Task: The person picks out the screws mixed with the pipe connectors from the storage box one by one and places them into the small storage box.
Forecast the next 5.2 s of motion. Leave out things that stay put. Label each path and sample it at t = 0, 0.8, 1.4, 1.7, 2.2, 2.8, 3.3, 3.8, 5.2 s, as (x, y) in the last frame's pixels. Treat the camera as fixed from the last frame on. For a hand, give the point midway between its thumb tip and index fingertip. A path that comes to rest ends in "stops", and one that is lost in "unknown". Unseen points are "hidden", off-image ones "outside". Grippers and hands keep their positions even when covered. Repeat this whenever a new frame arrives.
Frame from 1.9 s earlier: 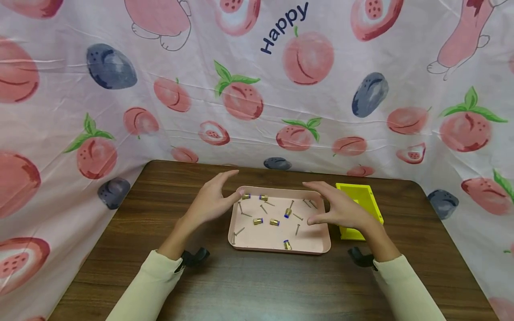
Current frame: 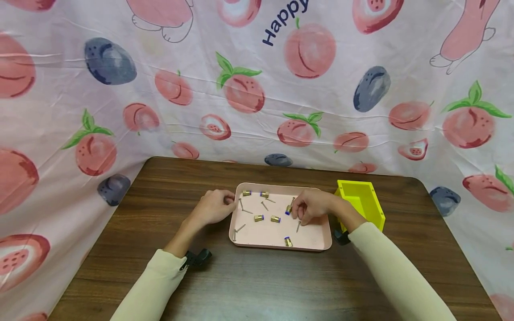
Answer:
thin metal screw: (298, 226) (297, 226) (292, 226) (292, 224) (303, 219) (322, 206) (336, 201) (349, 197) (352, 201)
right hand: (290, 220) (289, 222) (288, 220) (288, 218) (297, 213) (318, 204) (334, 202) (344, 197) (345, 197)

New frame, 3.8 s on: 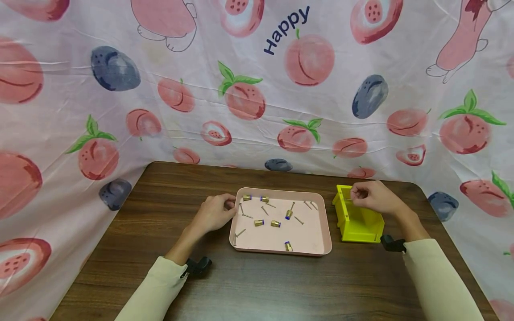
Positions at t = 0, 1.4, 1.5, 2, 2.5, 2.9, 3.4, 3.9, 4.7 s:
right hand: (343, 201) (344, 201) (344, 201) (343, 202) (344, 201) (344, 201) (342, 199) (336, 198) (318, 197)

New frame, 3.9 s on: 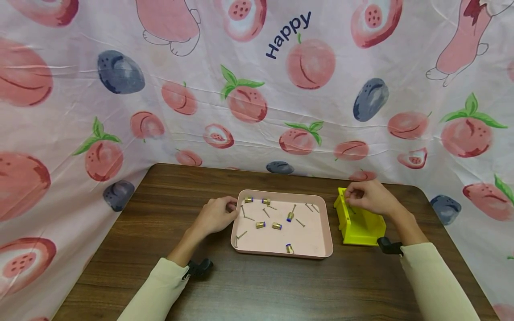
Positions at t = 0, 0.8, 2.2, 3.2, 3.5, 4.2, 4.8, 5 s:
thin metal screw: (300, 223) (300, 223) (300, 223) (299, 225) (300, 224) (300, 215) (304, 207) (306, 204)
right hand: (337, 200) (320, 200) (293, 217) (293, 224) (293, 224) (295, 213) (299, 208) (300, 206)

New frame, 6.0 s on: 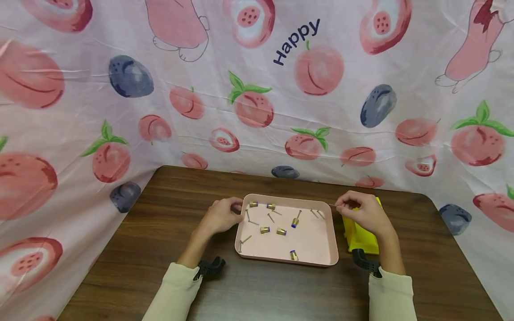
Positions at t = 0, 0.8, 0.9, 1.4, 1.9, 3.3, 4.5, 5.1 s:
thin metal screw: (332, 205) (358, 204) (359, 204) (360, 208) (359, 211) hidden hidden hidden
thin metal screw: (314, 214) (314, 214) (314, 214) (314, 214) (314, 214) (314, 214) hidden (303, 214)
right hand: (328, 207) (353, 205) (355, 204) (355, 206) (354, 207) (305, 205) (300, 219) (297, 218)

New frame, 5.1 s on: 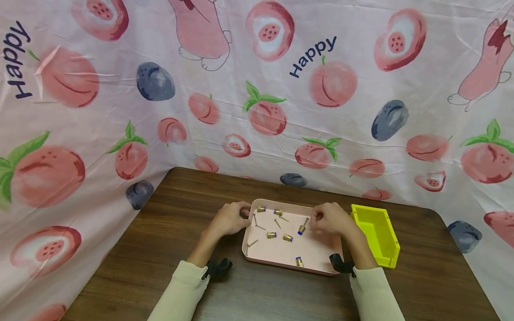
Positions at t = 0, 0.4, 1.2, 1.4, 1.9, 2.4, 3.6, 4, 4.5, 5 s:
thin metal screw: (311, 220) (318, 218) (348, 213) (354, 213) (368, 217) (368, 221) hidden hidden hidden hidden
right hand: (304, 224) (310, 220) (341, 214) (348, 214) (362, 216) (362, 218) (362, 218) (350, 210) (321, 212) (316, 218)

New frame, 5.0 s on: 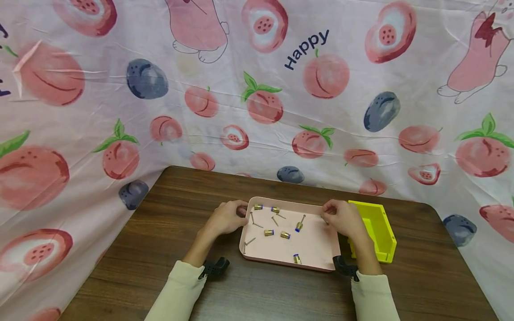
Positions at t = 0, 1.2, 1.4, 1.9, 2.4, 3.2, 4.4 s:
thin metal screw: (324, 219) (316, 224) (314, 226) (310, 227) (309, 228) (305, 229) (315, 219)
right hand: (313, 214) (306, 222) (303, 223) (302, 221) (306, 229) (301, 229) (311, 221)

